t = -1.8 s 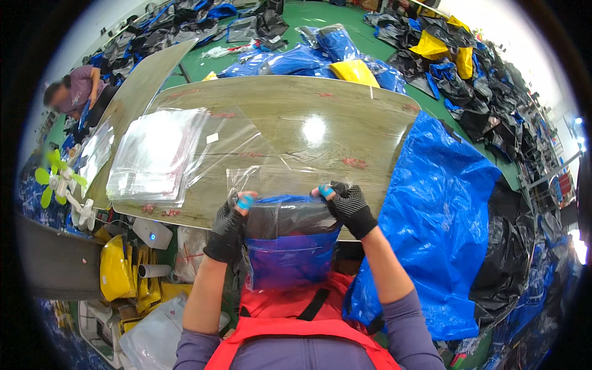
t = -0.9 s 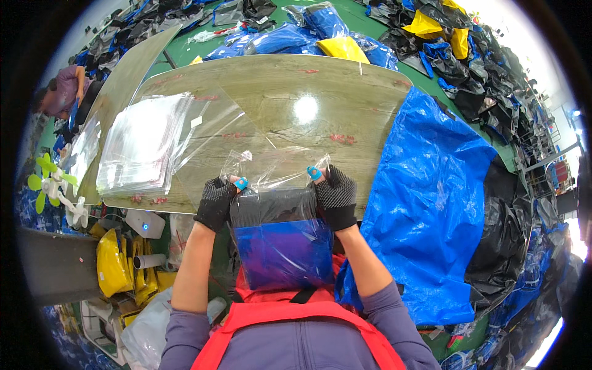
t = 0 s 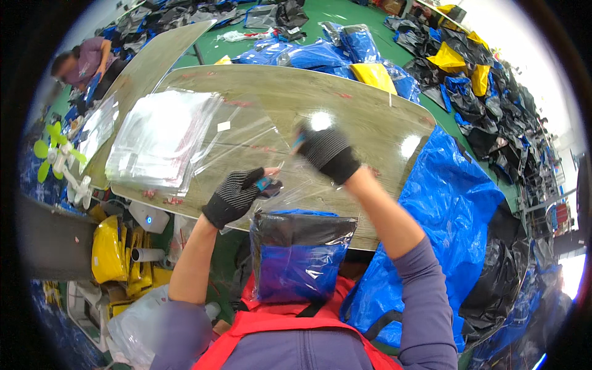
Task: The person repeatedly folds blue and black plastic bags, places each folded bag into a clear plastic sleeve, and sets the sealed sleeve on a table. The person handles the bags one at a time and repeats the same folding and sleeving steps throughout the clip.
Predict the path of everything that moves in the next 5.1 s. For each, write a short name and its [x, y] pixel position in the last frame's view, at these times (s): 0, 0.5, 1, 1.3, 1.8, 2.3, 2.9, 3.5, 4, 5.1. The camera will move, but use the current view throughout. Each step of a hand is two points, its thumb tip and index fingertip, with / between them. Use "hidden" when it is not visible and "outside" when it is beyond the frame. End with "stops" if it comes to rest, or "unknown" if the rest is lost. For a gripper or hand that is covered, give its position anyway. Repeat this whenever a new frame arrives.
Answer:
folded blue and black bag in clear sleeve: [300, 252] [295, 248] [280, 243] [284, 252] [297, 240] hidden hidden hidden hidden hidden
large blue and black plastic bag: [449, 240] [449, 240] [449, 240] [449, 240] [453, 242] [440, 228] [344, 197] [339, 182] [337, 179] [328, 204]
thin adhesive backing strip: [288, 157] [462, 163] stops
left hand: [262, 183]/[270, 174] [226, 177]/[242, 178] [207, 167]/[219, 162] [214, 229]/[220, 218] [270, 203]/[270, 182] [341, 118]/[339, 123] [240, 122]/[236, 94] [382, 207]/[390, 183] [394, 216]/[399, 198] [190, 251]/[167, 219]
right hand: [298, 149]/[307, 140] [379, 193]/[363, 190] [338, 156]/[318, 155] [346, 240]/[342, 229] [369, 238]/[399, 218] [287, 211]/[307, 172] [436, 189]/[445, 193] [439, 203]/[433, 211] [398, 214]/[391, 212] [395, 247]/[399, 203]

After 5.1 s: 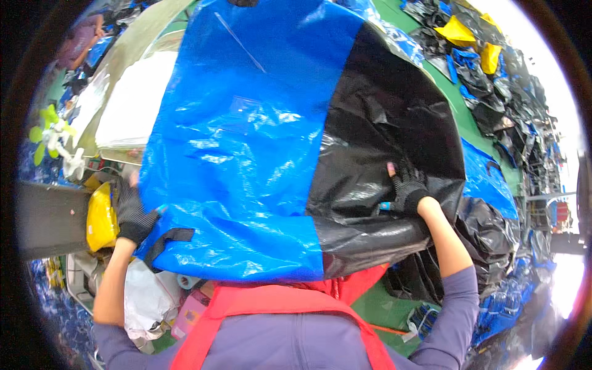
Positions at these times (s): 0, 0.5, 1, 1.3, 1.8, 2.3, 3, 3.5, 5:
large blue and black plastic bag: [296, 148] [297, 141] [305, 142] [316, 131] [323, 128] [323, 151] [334, 157] [338, 144] [347, 148]
left hand: [170, 205]/[149, 175] [140, 203]/[123, 192] [337, 241]/[350, 239] [243, 60]/[235, 47] [329, 123]/[337, 98] [255, 96]/[258, 83] [232, 116]/[227, 97] [333, 135]/[342, 108] [249, 187]/[259, 166]
right hand: [383, 208]/[389, 161] [392, 204]/[389, 171] [355, 115]/[363, 89] [355, 116]/[362, 92] [408, 101]/[410, 76] [380, 173]/[369, 160] [389, 167]/[399, 140] [409, 115]/[418, 88] [402, 173]/[404, 172]

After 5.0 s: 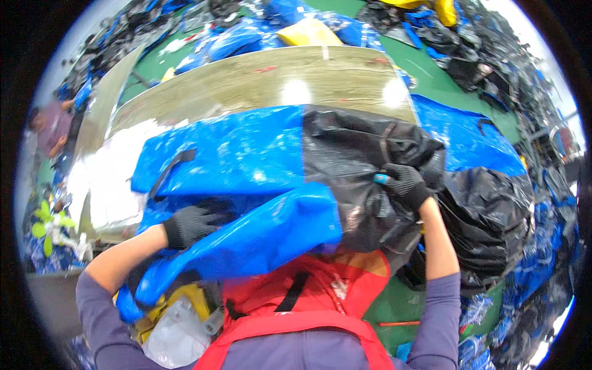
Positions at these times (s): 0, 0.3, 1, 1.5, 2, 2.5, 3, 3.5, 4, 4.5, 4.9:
large blue and black plastic bag: [291, 190] [271, 188] [283, 190] [286, 188] [294, 203] [280, 208] [298, 206] [300, 201] [300, 191] [254, 204] [252, 203]
left hand: [224, 245]/[229, 221] [135, 259]/[136, 258] [215, 216]/[206, 185] [309, 200]/[322, 178] [275, 229]/[288, 217] [128, 235]/[137, 225] [175, 204]/[156, 195] [354, 228]/[355, 188] [370, 217]/[370, 171] [310, 247]/[327, 210] [239, 204]/[236, 176]
right hand: [377, 179]/[382, 174] [380, 175]/[387, 171] [373, 183]/[387, 167] [357, 230]/[363, 193] [348, 169]/[363, 164] [369, 170]/[387, 170] [366, 167]/[384, 167] [414, 178]/[420, 162] [445, 193]/[442, 193] [298, 225]/[300, 190] [277, 197]/[292, 161]

